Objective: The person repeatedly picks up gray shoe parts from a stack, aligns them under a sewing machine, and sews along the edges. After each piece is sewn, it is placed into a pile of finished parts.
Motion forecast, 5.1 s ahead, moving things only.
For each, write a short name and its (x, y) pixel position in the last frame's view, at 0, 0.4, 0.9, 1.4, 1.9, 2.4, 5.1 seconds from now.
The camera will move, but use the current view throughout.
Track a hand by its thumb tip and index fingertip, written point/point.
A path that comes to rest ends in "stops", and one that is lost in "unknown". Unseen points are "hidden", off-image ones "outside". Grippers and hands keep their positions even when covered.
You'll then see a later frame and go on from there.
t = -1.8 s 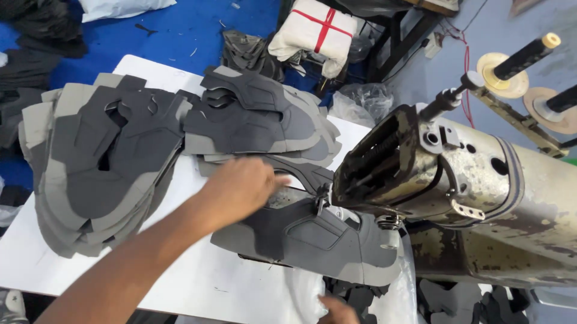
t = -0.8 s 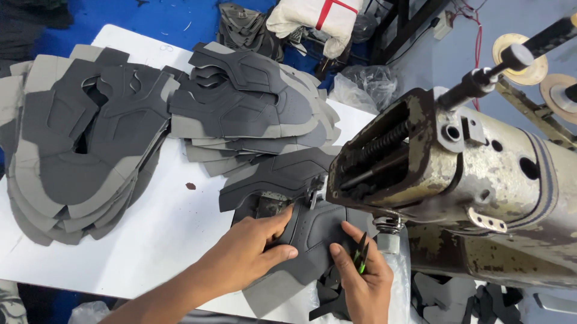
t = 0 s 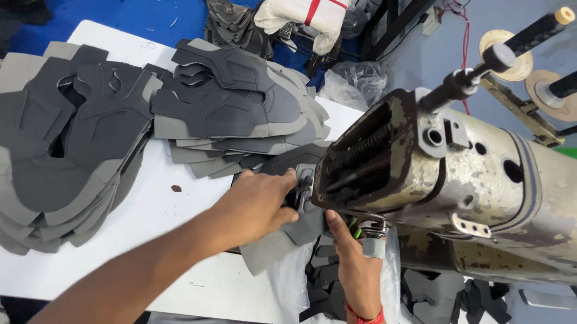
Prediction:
gray and black shoe upper: (302, 209) (306, 197) (292, 201) (292, 205) (309, 206) (316, 203) (316, 193)
gray and black shoe upper: (65, 142) (65, 142) (65, 142) (65, 142) (65, 142) (65, 142) (51, 147)
green-handled thread snips: (356, 230) (355, 232) (353, 232) (356, 239) (348, 242) (337, 252) hidden
left hand: (295, 216)/(292, 174) (288, 249)/(297, 167) (288, 273)/(257, 281) (292, 222)/(291, 229) (295, 216)/(285, 222) (291, 209)/(284, 207) (16, 121)/outside
right hand: (333, 215)/(337, 218) (333, 223)/(331, 222) (330, 218)/(333, 225) (332, 219)/(331, 208) (325, 229)/(331, 212) (321, 235)/(329, 217) unknown

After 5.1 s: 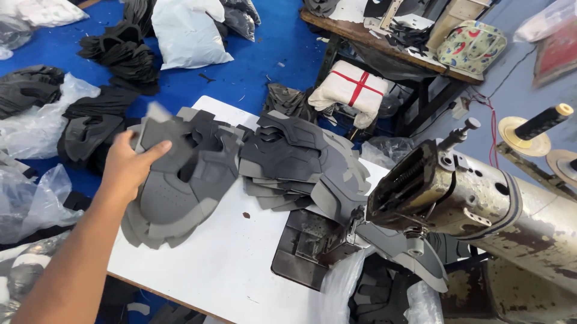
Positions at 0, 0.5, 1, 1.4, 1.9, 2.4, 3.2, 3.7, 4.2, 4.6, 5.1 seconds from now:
gray and black shoe upper: (176, 167) (310, 284) (344, 299) (339, 307) (340, 306) (338, 311) (333, 306) (334, 308) stops
green-handled thread snips: hidden hidden hidden outside (336, 316) outside outside outside outside outside outside
left hand: (166, 147)/(142, 136) (240, 285)/(254, 260) (303, 304)/(307, 282) (305, 302)/(307, 276) (305, 300)/(305, 277) (304, 296)/(309, 286) (309, 286)/(312, 280) (301, 276)/(306, 285) (309, 283)/(312, 287) (317, 296)/(313, 292) (311, 297)/(306, 288)

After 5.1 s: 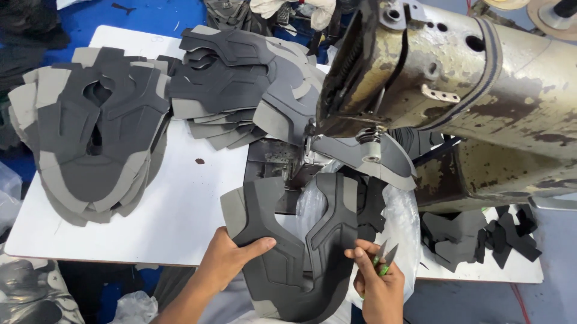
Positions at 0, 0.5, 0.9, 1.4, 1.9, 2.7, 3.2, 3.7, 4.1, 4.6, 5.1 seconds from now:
gray and black shoe upper: (296, 248) (295, 248) (292, 250) (297, 255) (301, 260) (308, 244) (303, 211) (301, 209) (302, 200) (293, 192) (272, 188)
green-handled thread snips: (383, 261) (340, 254) (327, 257) (340, 279) (344, 290) (355, 276) (350, 242) (348, 237) (351, 223) (349, 196) (327, 191)
dark gray Y-shaped overlay piece: (266, 223) (265, 224) (271, 229) (287, 235) (292, 242) (305, 220) (299, 192) (297, 191) (297, 180) (296, 161) (294, 153)
left hand: (270, 242)/(267, 233) (272, 244)/(266, 233) (274, 256)/(270, 245) (266, 239)/(264, 203) (275, 246)/(267, 228) (293, 198)/(288, 199) (291, 157)/(289, 158) (290, 163)/(282, 155) (277, 180)/(273, 156) (279, 157)/(274, 132) (282, 132)/(288, 105)
right hand: (358, 251)/(355, 244) (320, 253)/(315, 243) (301, 259)/(299, 247) (311, 276)/(314, 266) (314, 282)/(319, 274) (322, 267)/(328, 255) (319, 237)/(324, 224) (319, 233)/(324, 221) (320, 221)/(325, 213) (320, 196)/(325, 193) (299, 188)/(308, 187)

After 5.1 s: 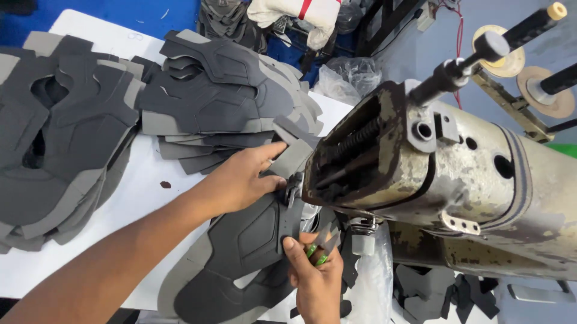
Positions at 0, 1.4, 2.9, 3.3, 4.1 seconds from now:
gray and black shoe upper: (305, 137) (305, 137) (305, 137) (305, 137) (256, 83)
gray and black shoe upper: (261, 243) (242, 234) (317, 250) (309, 242) (290, 243)
green-handled thread snips: (320, 250) (316, 241) (377, 304) (384, 295) hidden
dark gray Y-shaped overlay piece: (292, 205) (287, 195) (273, 180) (271, 176) (241, 195)
left hand: (284, 184)/(295, 153) (277, 219)/(273, 173) (287, 208)/(265, 180) (234, 175)/(221, 154) (234, 113)/(204, 74)
right hand: (290, 242)/(300, 240) (285, 233)/(298, 217) (343, 295)/(358, 278) (355, 280)/(370, 262) (381, 292)/(383, 266)

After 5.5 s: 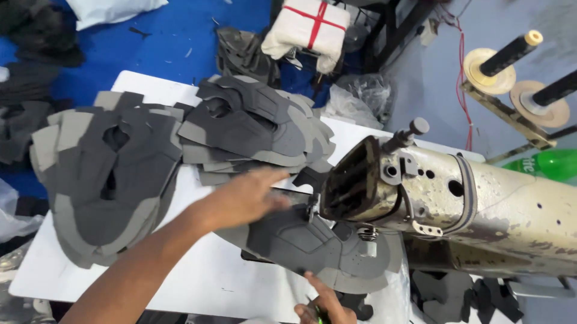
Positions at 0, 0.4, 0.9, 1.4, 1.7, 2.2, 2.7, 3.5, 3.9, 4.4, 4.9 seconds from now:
gray and black shoe upper: (302, 241) (311, 242) (312, 245) (310, 232) (313, 230) (315, 229) (314, 231) (313, 222) (316, 213) (304, 208) (309, 212)
green-handled thread snips: (318, 311) (361, 269) (359, 260) (359, 243) (360, 243) hidden hidden hidden (360, 243) stops
left hand: (285, 202)/(281, 173) (309, 240)/(302, 218) (311, 244)/(308, 219) (313, 230)/(307, 209) (317, 229)/(302, 195) (318, 253)/(301, 201) (306, 246)/(304, 218) (306, 230)/(304, 209) (307, 231)/(314, 195) (312, 252)/(293, 243) (305, 230)/(306, 240)
right hand: (299, 305)/(310, 278) (341, 261)/(354, 236) (332, 253)/(349, 230) (338, 235)/(339, 240) (339, 228)/(344, 245) (351, 236)/(352, 240) (339, 239)/(342, 224) stops

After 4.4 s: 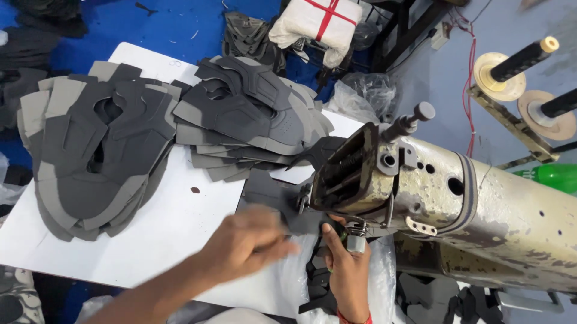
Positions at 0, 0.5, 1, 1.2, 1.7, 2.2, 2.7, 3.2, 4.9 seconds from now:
gray and black shoe upper: (293, 200) (297, 205) (309, 204) (310, 205) (306, 169) (305, 168) (314, 179) (315, 187) (315, 187)
green-handled thread snips: (346, 242) (345, 244) (341, 248) (340, 244) (334, 299) (354, 258) (353, 260) (366, 296) (390, 287)
dark gray Y-shaped overlay piece: hidden hidden hidden hidden hidden hidden hidden (326, 289) (384, 249)
left hand: (296, 246)/(278, 236) (292, 223)/(291, 233) (293, 211)/(288, 217) (294, 205)/(290, 212) (297, 200)/(296, 203) (296, 194)/(294, 209) (299, 186)/(293, 206) (285, 241)/(285, 252) (197, 176)/(207, 177)
right hand: (327, 227)/(325, 222) (324, 230)/(327, 219) (320, 235)/(326, 218) (321, 232)/(327, 215) (321, 285)/(319, 276) (346, 251)/(351, 245) (350, 261)/(353, 254) (345, 284)/(345, 269) (385, 277)/(376, 274)

